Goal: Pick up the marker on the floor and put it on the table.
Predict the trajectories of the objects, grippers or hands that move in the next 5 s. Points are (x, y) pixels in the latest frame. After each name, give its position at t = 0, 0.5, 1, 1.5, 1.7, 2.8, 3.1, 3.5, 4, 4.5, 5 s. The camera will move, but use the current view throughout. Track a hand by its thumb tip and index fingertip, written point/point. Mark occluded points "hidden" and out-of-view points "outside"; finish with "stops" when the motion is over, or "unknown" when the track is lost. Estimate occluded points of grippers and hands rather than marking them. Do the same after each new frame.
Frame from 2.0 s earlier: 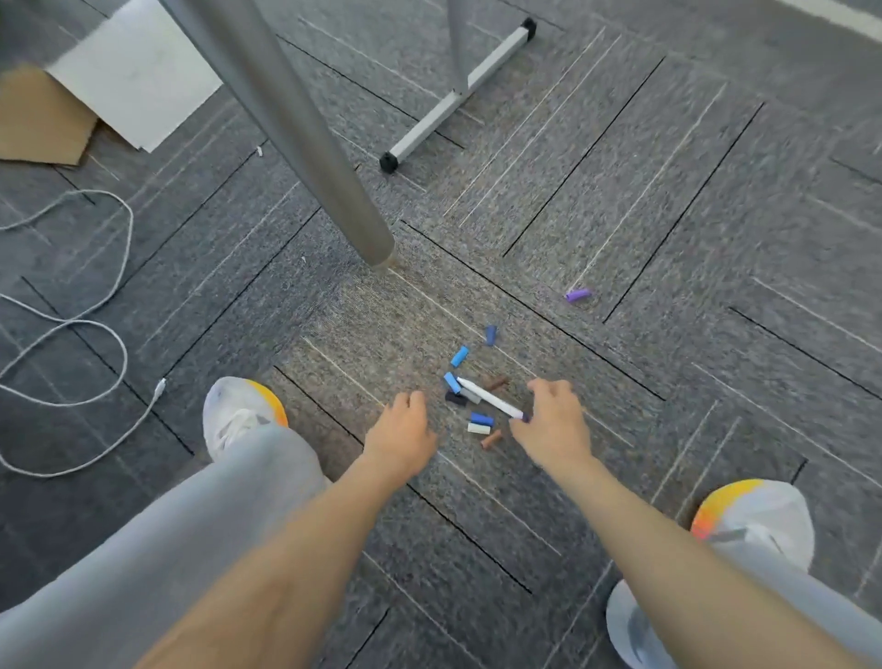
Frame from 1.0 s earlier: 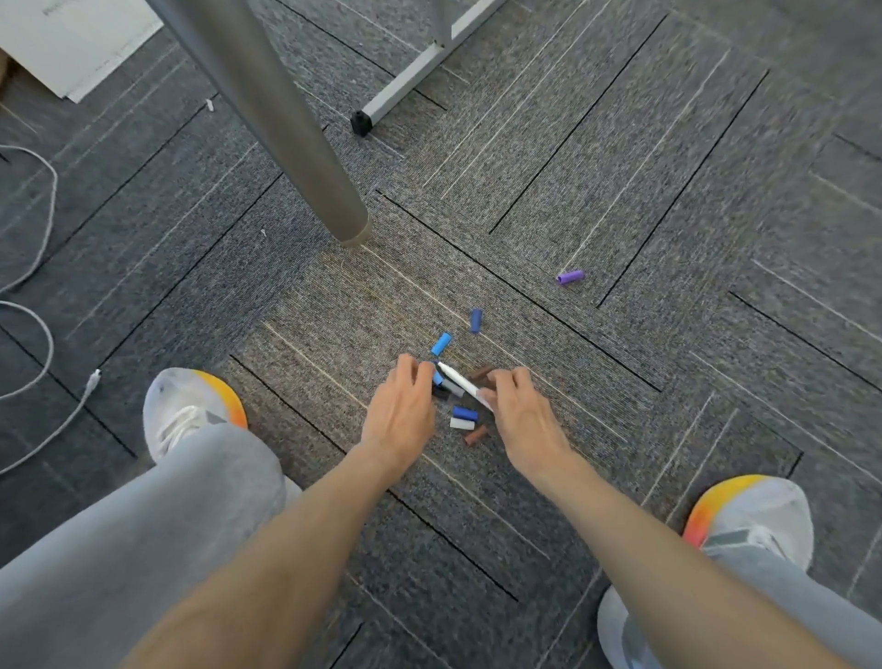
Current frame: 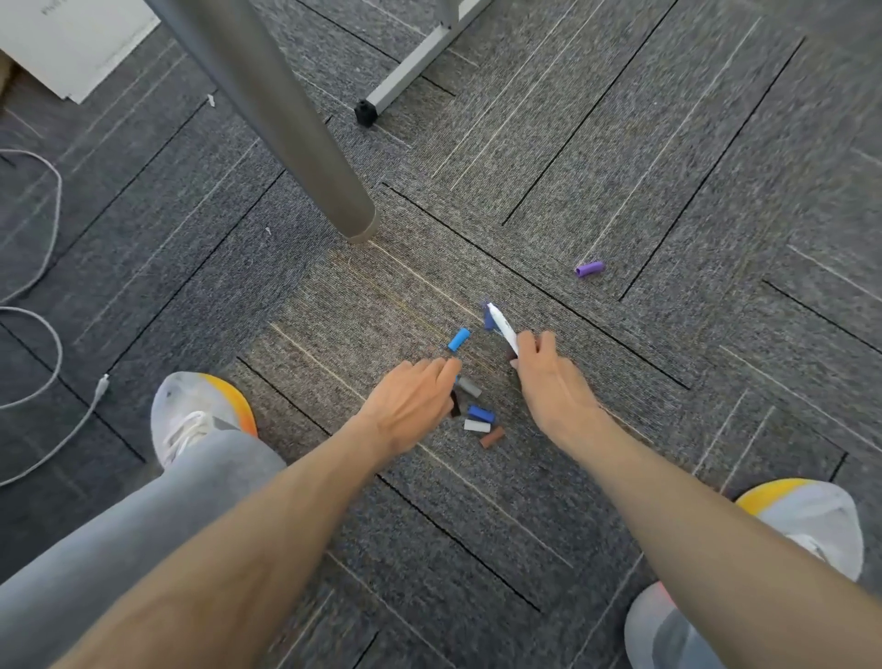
white marker with dark blue end: (504, 330) (507, 391) (472, 423) (533, 371) (563, 345) (649, 177) hidden hidden hidden hidden hidden
light blue marker cap: hidden hidden (399, 377) (432, 411) (436, 398) (483, 236) hidden hidden hidden hidden hidden
black marker cap: (455, 404) (438, 392) (416, 375) (441, 409) (478, 413) (495, 236) hidden hidden hidden hidden hidden
royal blue marker cap: (481, 412) (481, 412) (481, 412) (481, 412) (490, 417) (516, 228) hidden hidden hidden hidden hidden
dark brown marker cap: hidden hidden hidden (533, 410) (627, 407) hidden hidden hidden hidden hidden hidden
light brown marker cap: (492, 436) (494, 436) (506, 412) (521, 380) (529, 365) (598, 198) hidden hidden hidden hidden hidden
left hand: (458, 382)/(453, 371) (444, 410)/(466, 389) (413, 385)/(410, 372) (434, 414)/(431, 407) (453, 431)/(464, 415) (522, 241)/(495, 260) unknown
right hand: (521, 363)/(526, 346) (506, 422)/(516, 420) (490, 444)/(490, 428) (511, 395)/(518, 409) (526, 374)/(533, 393) (580, 216)/(570, 232) unknown

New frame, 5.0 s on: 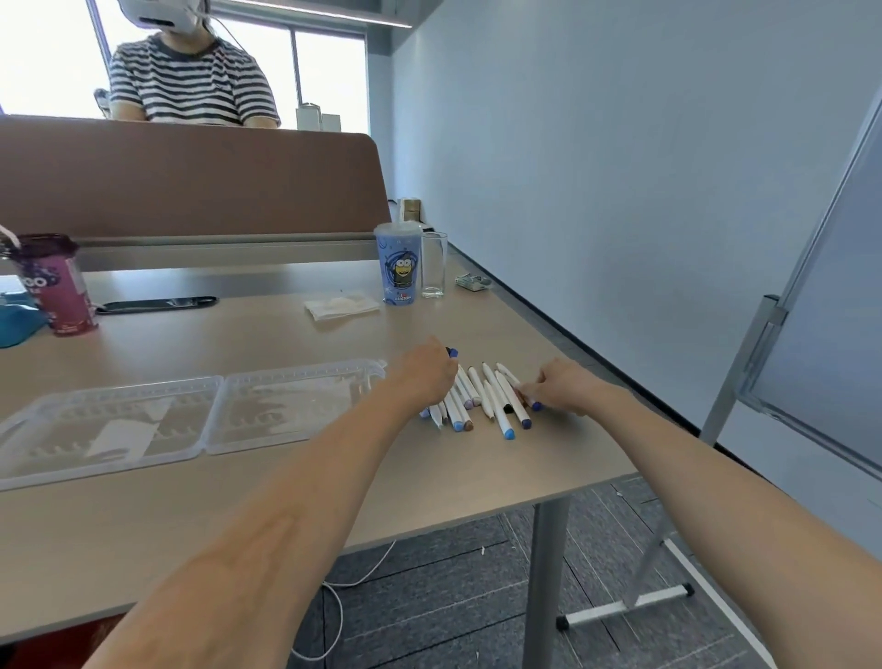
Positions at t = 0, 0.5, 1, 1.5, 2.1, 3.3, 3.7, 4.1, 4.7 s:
royal blue marker cap: (452, 352) (440, 325) hidden hidden (449, 351) stops
left hand: (451, 352)/(434, 360) (439, 327)/(422, 330) (446, 342)/(432, 341) (473, 347)/(463, 351) (689, 572)/(680, 571) outside outside outside outside
right hand: (521, 384)/(540, 404) (474, 342)/(474, 342) (454, 344)/(448, 330) (546, 378)/(534, 373) (751, 620)/(725, 600) outside outside outside outside

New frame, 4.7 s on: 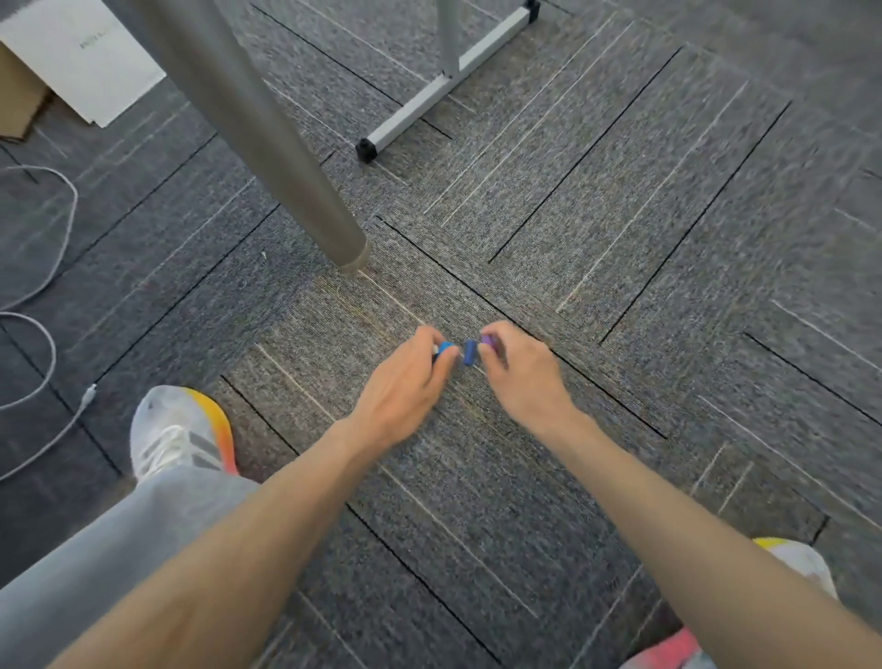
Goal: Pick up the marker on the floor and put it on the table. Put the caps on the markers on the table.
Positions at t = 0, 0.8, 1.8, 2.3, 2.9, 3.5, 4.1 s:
light blue marker cap: (442, 349) (346, 302) hidden hidden hidden hidden hidden
navy marker cap: (470, 352) (453, 320) hidden hidden hidden hidden hidden
purple marker cap: (489, 339) (454, 301) hidden hidden hidden hidden hidden
left hand: (454, 348)/(444, 357) (341, 299)/(330, 319) unknown
right hand: (481, 342)/(481, 341) (452, 298)/(449, 295) unknown

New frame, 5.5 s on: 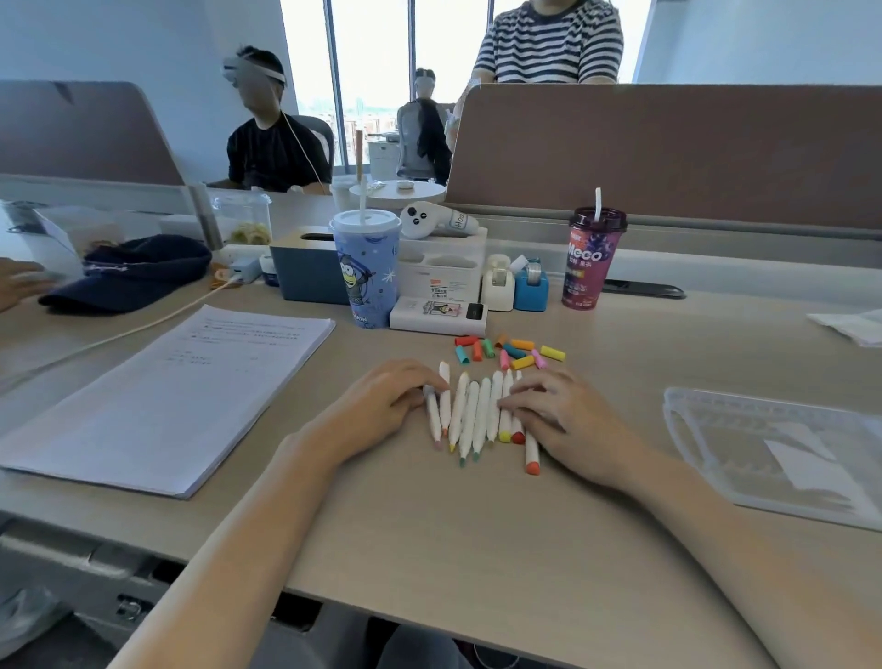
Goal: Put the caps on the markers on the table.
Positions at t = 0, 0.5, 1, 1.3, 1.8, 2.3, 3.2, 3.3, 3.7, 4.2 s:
white marker with pink end: (433, 414) (430, 420) (418, 364) (467, 307) (439, 342) (441, 347) (450, 348) stops
pink marker cap: (503, 359) (503, 359) (503, 359) (503, 359) (503, 359) (503, 359) (503, 359) (503, 359) (502, 360) (501, 323)
left hand: (417, 393)/(444, 384) (415, 401)/(438, 400) (420, 370)/(433, 372) (470, 323)/(470, 344) (443, 326)/(461, 340) (447, 338)/(459, 342) (456, 339)/(470, 341) (456, 339)/(470, 340) (456, 338)/(468, 337) (459, 333)/(475, 346)
right hand: (516, 409)/(495, 397) (551, 379)/(531, 373) (558, 366)/(541, 361) (567, 346)/(550, 340) (518, 348)/(494, 344) (508, 358)/(488, 356) (537, 357)/(516, 348) (524, 349)/(503, 343) (504, 365)/(493, 361) (504, 326)/(499, 306)

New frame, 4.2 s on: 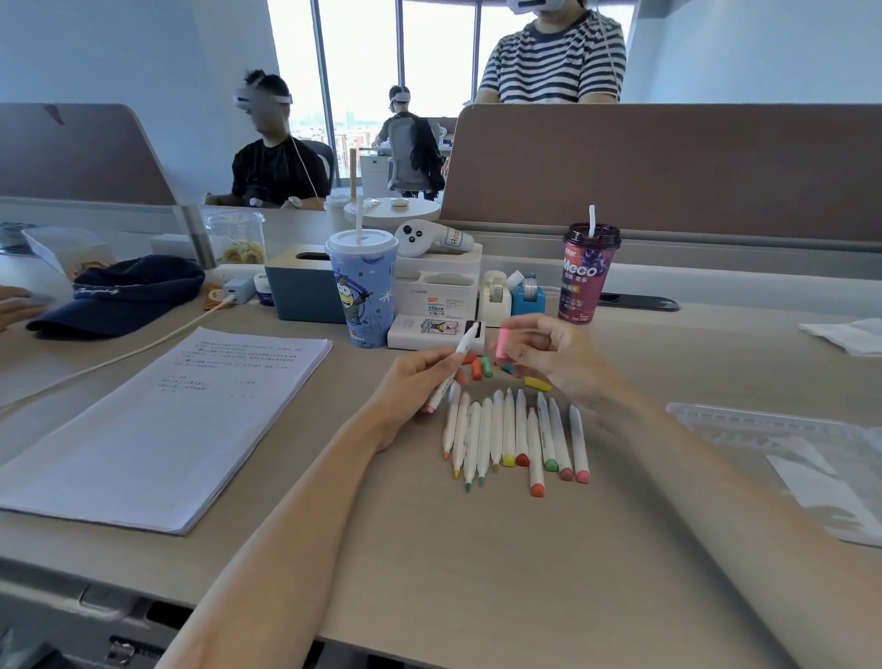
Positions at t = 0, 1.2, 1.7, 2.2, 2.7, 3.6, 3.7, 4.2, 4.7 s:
white marker with pink end: (451, 370) (436, 372) (426, 421) (436, 438) stops
pink marker cap: (502, 343) (450, 353) (447, 372) (445, 395) stops
white marker with red end: (521, 428) (521, 428) (521, 428) (521, 428) (523, 423) (522, 362) (523, 361) (513, 364) (381, 397)
red marker cap: (466, 359) (466, 359) (466, 359) (466, 359) (464, 355) (459, 346) (461, 348) (461, 344) (368, 357)
left hand: (459, 354)/(475, 367) (425, 360)/(433, 365) (430, 402)/(433, 388) (454, 347)/(453, 351) (470, 360)/(460, 362) (452, 344)/(467, 350) (453, 343)/(470, 350) (458, 343)/(471, 345) (369, 343)/(372, 351)
right hand: (505, 347)/(499, 326) (502, 340)/(494, 322) (522, 369)/(508, 363) (527, 380)/(518, 376) (509, 405)/(533, 410) (519, 371)/(514, 352) (520, 370)/(515, 351) (503, 358)/(495, 359) (483, 362)/(480, 349)

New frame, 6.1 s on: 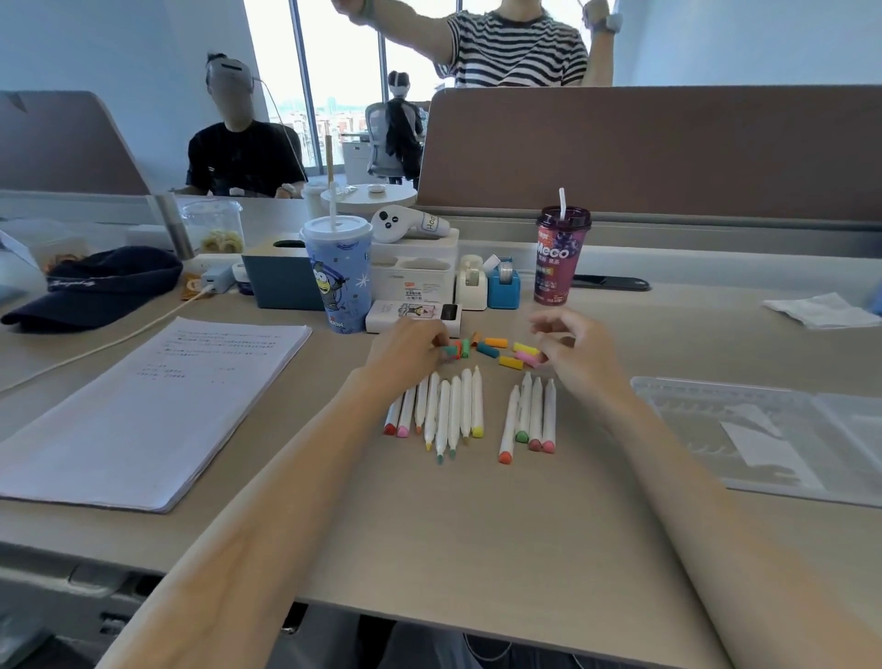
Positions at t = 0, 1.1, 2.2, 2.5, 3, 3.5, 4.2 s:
white marker with teal tip: (455, 415) (455, 415) (455, 415) (457, 384) (486, 352) (496, 347) (485, 372)
teal marker cap: (449, 350) (447, 378) (442, 361) (442, 361) (445, 353) (441, 347) (455, 359)
left hand: (445, 346)/(445, 341) (443, 380)/(457, 371) (441, 367)/(449, 358) (442, 367)/(450, 358) (441, 356)/(450, 350) (435, 349)/(447, 342) (450, 357)/(463, 344)
right hand: (540, 331)/(528, 315) (529, 398)/(528, 392) (460, 403)/(444, 395) (468, 416)/(446, 410) (494, 358)/(484, 352) (508, 350)/(497, 342) (487, 375)/(479, 365)

